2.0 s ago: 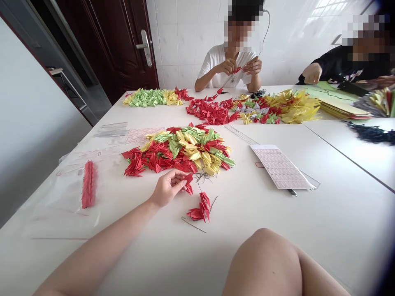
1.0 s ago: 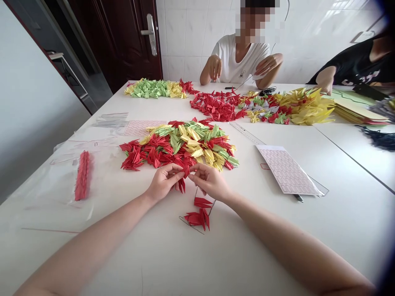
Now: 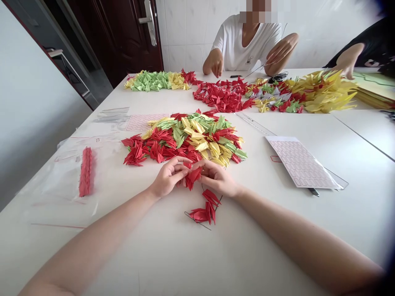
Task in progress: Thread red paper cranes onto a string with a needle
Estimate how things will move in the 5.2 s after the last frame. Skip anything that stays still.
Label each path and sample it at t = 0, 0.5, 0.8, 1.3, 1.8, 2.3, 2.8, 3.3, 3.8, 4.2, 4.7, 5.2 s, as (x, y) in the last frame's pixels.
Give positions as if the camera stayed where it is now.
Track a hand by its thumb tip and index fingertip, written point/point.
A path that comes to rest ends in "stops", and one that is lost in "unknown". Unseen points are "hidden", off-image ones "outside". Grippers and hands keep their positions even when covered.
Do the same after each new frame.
string of red paper cranes: (194, 178) (202, 175) (197, 165) (198, 171) (191, 169) (189, 166) (190, 168) (194, 170) (199, 169) stops
left hand: (190, 170)/(190, 164) (195, 180)/(200, 169) (188, 167)/(189, 168) (196, 176)/(191, 171) (198, 176)/(193, 163) (194, 170)/(191, 166) (195, 170)/(190, 171) (197, 175)/(188, 180) (194, 171)/(192, 178) (191, 166)/(190, 181) (191, 169)/(197, 181) (193, 169)/(191, 184)
right hand: (196, 179)/(193, 173) (207, 166)/(201, 163) (208, 165)/(201, 157) (203, 170)/(199, 165) (199, 171)/(197, 166) (201, 167)/(199, 161) (195, 171)/(197, 168) (200, 167)/(203, 170) (195, 171)/(196, 173) (204, 162)/(206, 171) (202, 166)/(204, 173) (201, 163)/(206, 175)

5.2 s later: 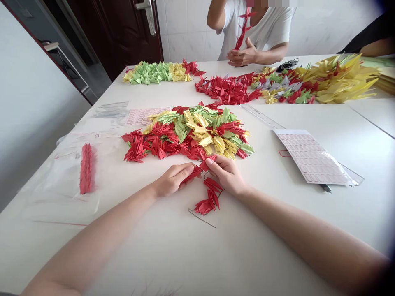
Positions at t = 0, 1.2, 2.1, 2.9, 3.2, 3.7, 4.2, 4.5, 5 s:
string of red paper cranes: (204, 167) (206, 166) (202, 165) (198, 166) (198, 166) (194, 166) (193, 167) (194, 169) (196, 170)
left hand: (196, 165)/(195, 180) (195, 168)/(198, 174) (194, 166)/(194, 178) (195, 165)/(200, 177) (194, 163)/(199, 177) (192, 160)/(199, 172) (193, 158)/(194, 175) (194, 159)/(194, 177) (194, 162)/(195, 181)
right hand: (205, 158)/(210, 171) (204, 165)/(203, 169) (208, 162)/(205, 156) (207, 161)/(205, 159) (206, 160)/(204, 161) (202, 164)/(200, 155) (205, 162)/(204, 165) (213, 156)/(214, 157) (215, 153)/(216, 156)

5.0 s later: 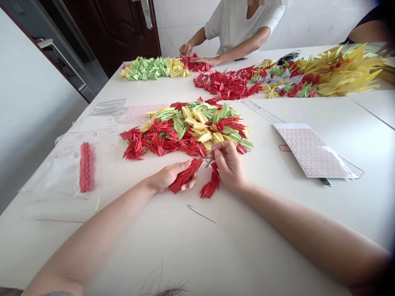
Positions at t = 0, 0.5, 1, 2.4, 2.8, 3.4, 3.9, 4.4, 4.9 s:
string of red paper cranes: (196, 166) (199, 165) (199, 166) (201, 159) (199, 163) (198, 163) (202, 169) (200, 165) (200, 159)
left hand: (193, 158)/(194, 177) (202, 180)/(201, 174) (199, 179)/(202, 179) (187, 154)/(187, 150) (193, 161)/(189, 155) (194, 160)/(187, 156) (200, 175)/(201, 165) (196, 164)/(197, 160) (186, 152)/(188, 150)
right hand: (214, 149)/(215, 152) (207, 157)/(207, 155) (205, 158)/(207, 162) (199, 163)/(199, 154) (197, 167)/(195, 158) (204, 158)/(203, 150) (203, 157)/(209, 150) (206, 154)/(208, 156) (199, 163)/(204, 153)

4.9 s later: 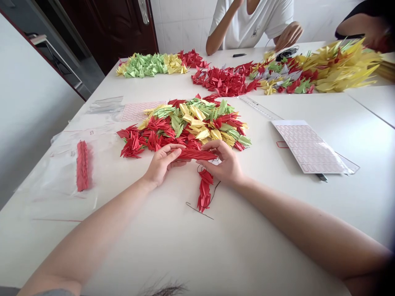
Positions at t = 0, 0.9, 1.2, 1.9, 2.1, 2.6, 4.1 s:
left hand: (183, 149)/(185, 147) (186, 152)/(186, 149) (186, 153)/(186, 149) (188, 155)/(190, 149) (188, 155)/(190, 149) (190, 157)/(191, 150) (179, 148)/(177, 144)
right hand: (197, 160)/(202, 151) (196, 160)/(198, 151) (195, 161)/(197, 153) (195, 163)/(194, 153) (194, 164)/(194, 152) (192, 164)/(193, 157) (201, 157)/(201, 141)

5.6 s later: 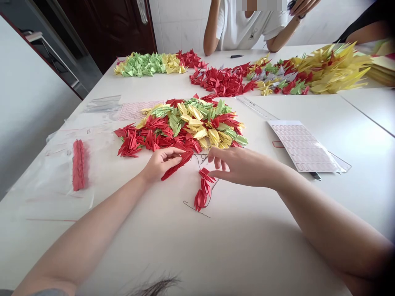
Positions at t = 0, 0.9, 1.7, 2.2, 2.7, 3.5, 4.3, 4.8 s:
string of red paper cranes: (186, 158) (199, 162) (196, 161) (194, 162) (195, 164) (193, 166) stops
left hand: (185, 159)/(186, 154) (203, 173)/(198, 155) (195, 159)/(193, 163) (193, 158)/(190, 163) (198, 162)/(192, 166) (190, 158)/(191, 164) (192, 158)/(189, 164) (193, 159)/(189, 166)
right hand: (208, 170)/(209, 164) (204, 151)/(206, 149) (193, 158)/(197, 161) (194, 158)/(197, 163) (196, 154)/(199, 162) (194, 158)/(197, 164) stops

